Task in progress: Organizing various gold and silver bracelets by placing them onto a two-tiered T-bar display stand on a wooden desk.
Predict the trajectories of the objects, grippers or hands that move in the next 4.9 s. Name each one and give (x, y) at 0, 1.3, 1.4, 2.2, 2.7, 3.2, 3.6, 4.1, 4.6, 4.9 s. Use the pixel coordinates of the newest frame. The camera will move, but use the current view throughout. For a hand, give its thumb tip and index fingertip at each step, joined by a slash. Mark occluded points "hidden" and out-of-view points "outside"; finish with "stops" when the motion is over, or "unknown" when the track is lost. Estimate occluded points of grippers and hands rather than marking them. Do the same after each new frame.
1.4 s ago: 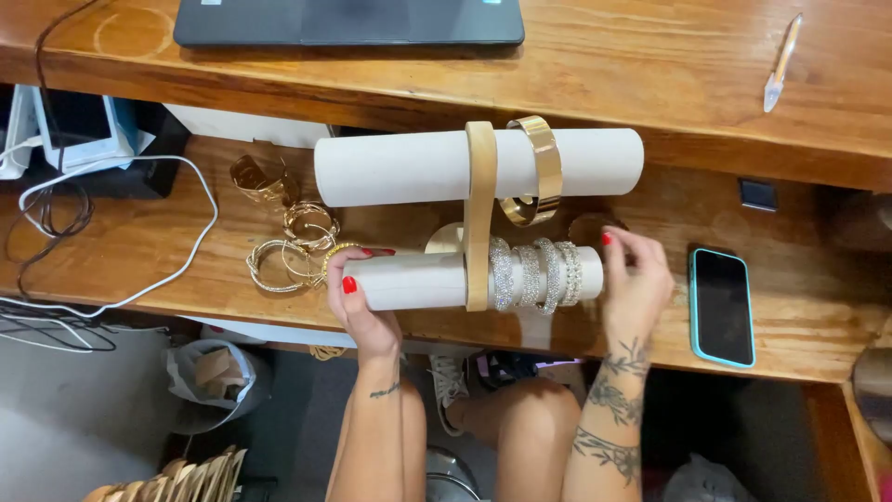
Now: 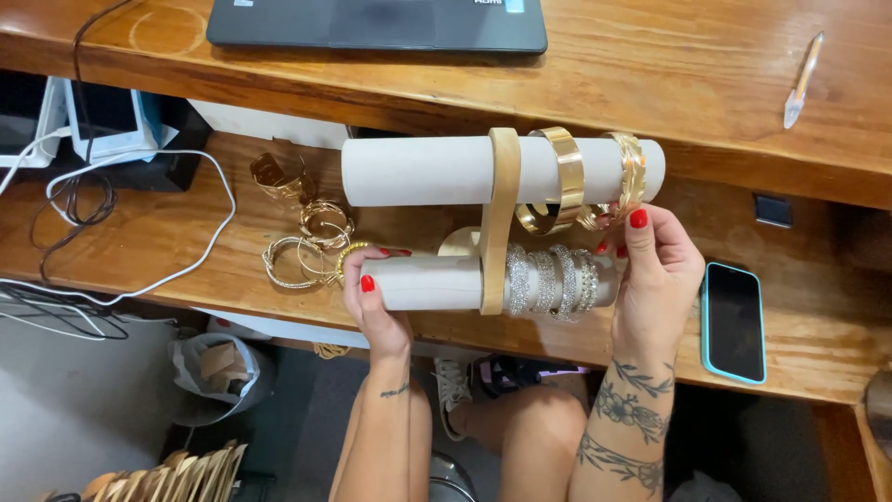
gold beaded bracelet: (357, 259) (357, 259) (354, 259) (344, 257) (370, 281) (427, 283) (469, 281) stops
thin gold bow bracelet: (322, 258) (322, 258) (322, 258) (322, 258) (322, 258) (322, 258) (322, 258) (322, 258) (310, 268) (369, 274)
left hand: (362, 276)/(379, 258) (353, 290)/(358, 275) (365, 299)/(367, 287) (331, 283)/(329, 272) (369, 307)/(363, 305) (439, 312)/(395, 249) (481, 314)/(424, 247) (353, 299)/(351, 285) (327, 270)/(317, 270) (359, 306)/(356, 292)
right hand: (637, 208)/(620, 205) (620, 266)/(588, 250) stops

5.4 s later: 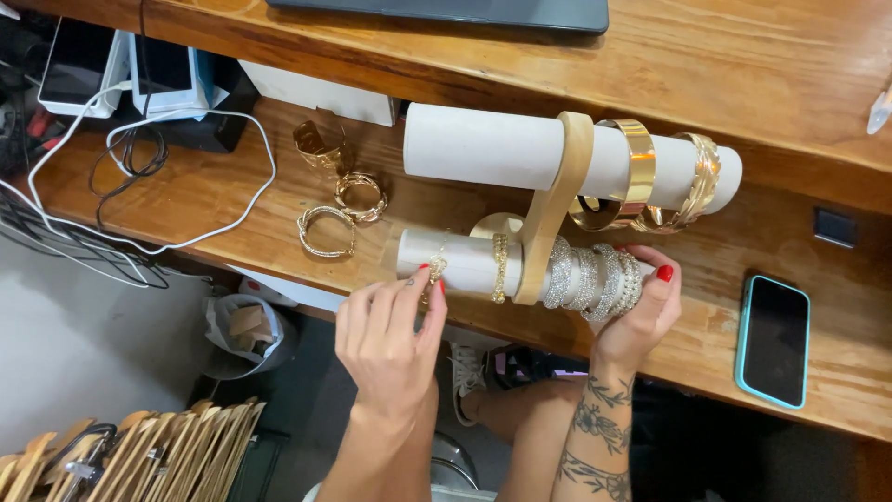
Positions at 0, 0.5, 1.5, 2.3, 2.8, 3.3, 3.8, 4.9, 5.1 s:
thin gold bow bracelet: (436, 269) (466, 273) stops
gold rope knot bracelet: (326, 231) (326, 231) (321, 243) (416, 256) (433, 263) stops
chunky gold chain bracelet: (361, 197) (361, 197) (361, 197) (361, 197) (361, 197) (360, 192) (358, 188) (397, 122) (399, 127)
left hand: (431, 275)/(426, 273) (466, 281)/(454, 273) (331, 272)/(324, 261) (439, 245)/(423, 214) (406, 225)/(427, 213) (374, 217)/(365, 203) (354, 185)/(356, 187) (438, 144)/(392, 95) (437, 146)/(390, 101)

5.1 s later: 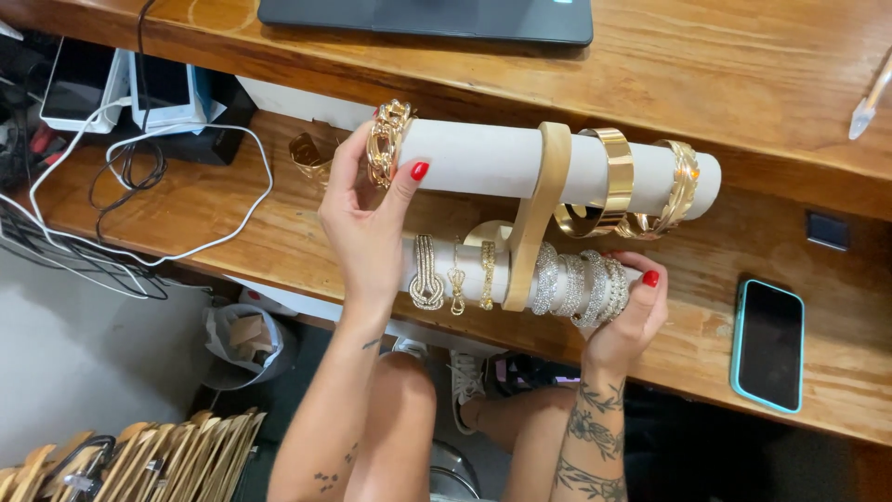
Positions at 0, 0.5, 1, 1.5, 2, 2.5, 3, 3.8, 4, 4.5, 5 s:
chunky gold chain bracelet: (387, 142) (397, 150) (430, 157) (481, 166) (500, 166) stops
wide hammered gold cuff: (312, 153) (312, 153) (312, 153) (312, 153) (312, 153) (332, 181) (334, 145) (441, 152) (452, 157) (422, 154) (412, 165)
left hand: (426, 159)/(380, 116) (437, 215)/(348, 114) (388, 170)/(431, 103) (458, 149)/(501, 100) (353, 183)/(323, 113) (318, 176)/(312, 175) (292, 144)/(307, 158) (422, 160)/(390, 120) (436, 162)/(408, 118) (401, 162)/(374, 123) (340, 241)/(369, 218)

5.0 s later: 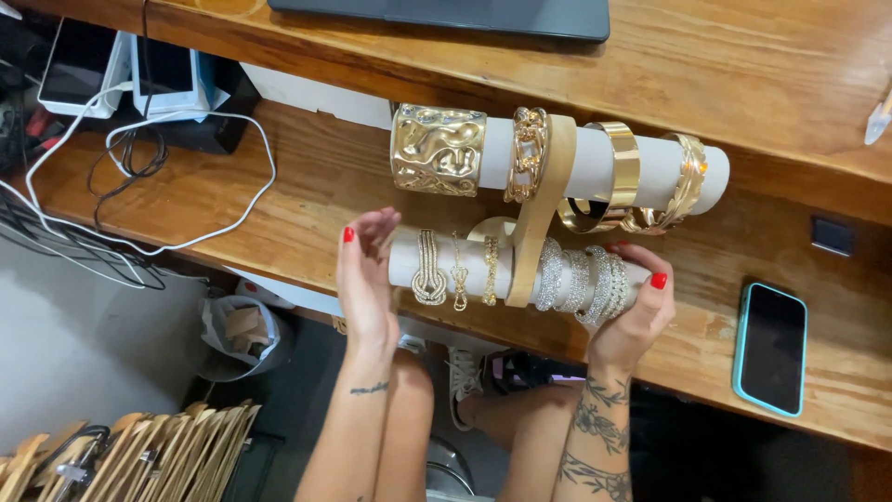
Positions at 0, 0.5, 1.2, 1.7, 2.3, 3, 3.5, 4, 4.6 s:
silver rhinestone bracelet: (613, 287) (613, 287) (613, 287) (613, 287) (611, 294) (637, 293) (660, 296) (648, 284) (645, 288)
left hand: (347, 234)/(378, 211) (396, 262)/(416, 225) (400, 263)/(413, 217) (401, 278)/(413, 228) (392, 283)/(406, 227) (396, 286)/(409, 237) (401, 288)/(409, 241) (402, 289)/(410, 240) (394, 289)/(418, 237)
right hand: (658, 271)/(620, 241) (666, 280)/(632, 246) (648, 291)/(635, 249) (636, 291)/(627, 267) (606, 323)/(629, 252) (634, 316)/(653, 259) (663, 310)/(667, 263) (640, 302)/(651, 262) (690, 255)/(705, 243)

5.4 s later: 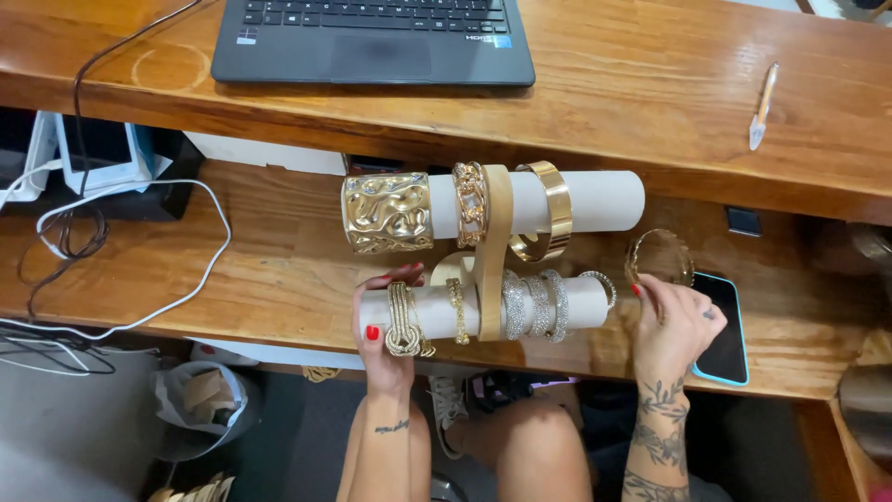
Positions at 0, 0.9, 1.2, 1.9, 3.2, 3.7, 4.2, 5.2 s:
braided gold bangle: (659, 261) (627, 270) (614, 273) stops
smooth flat gold bangle: (553, 211) (566, 207) (676, 232) (638, 273) (629, 272) stops
thin gold bow bracelet: (421, 330) (421, 330) (421, 330) (421, 330) (421, 330) (421, 330) (357, 298) (298, 267)
gold rope knot bracelet: (401, 321) (401, 321) (401, 321) (401, 321) (308, 281) (334, 259) stops
left hand: (376, 331)/(388, 279) (376, 329)/(390, 279) (385, 328)/(393, 281) (373, 327)/(388, 274) (338, 291)/(300, 245) (316, 265)/(304, 236) (400, 325)/(406, 287) (337, 289)/(301, 231)
right hand: (636, 282)/(640, 277) (567, 256)/(576, 251) (659, 264)/(669, 268) (613, 290)/(609, 282) (601, 321)/(596, 279) stops

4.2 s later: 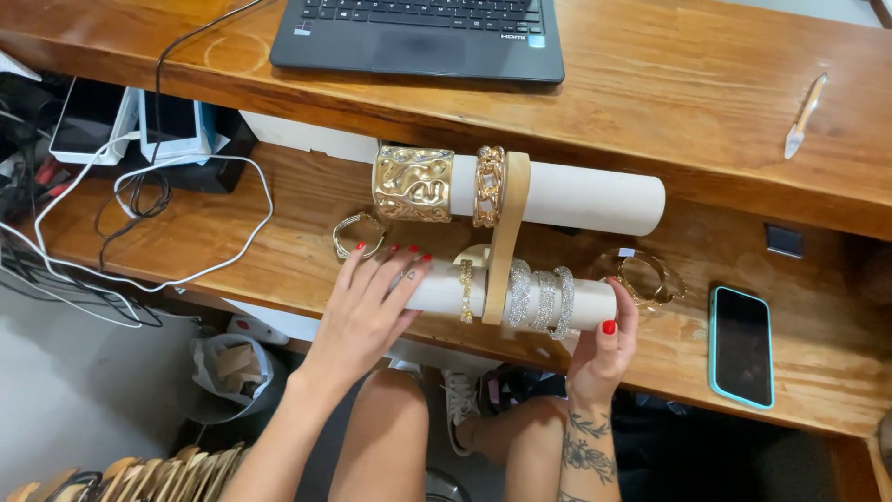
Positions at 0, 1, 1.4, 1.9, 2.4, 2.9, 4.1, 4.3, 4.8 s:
gold beaded bracelet: (466, 291) (466, 291) (466, 291) (462, 295) (377, 290) (339, 267) (326, 255) stops
thin gold bow bracelet: (378, 261) (329, 240) (311, 250) stops
wide hammered gold cuff: (413, 184) (413, 184) (413, 184) (413, 184) (413, 184) (413, 184) (327, 168) (297, 174) (308, 188)
left hand: (417, 304)/(425, 266) (364, 269)/(337, 212) (355, 238)/(326, 199) (466, 324)/(469, 268) (386, 313)/(394, 256) (355, 295)/(341, 235) (337, 197)/(318, 128) (327, 203)/(280, 160) (341, 205)/(294, 172)

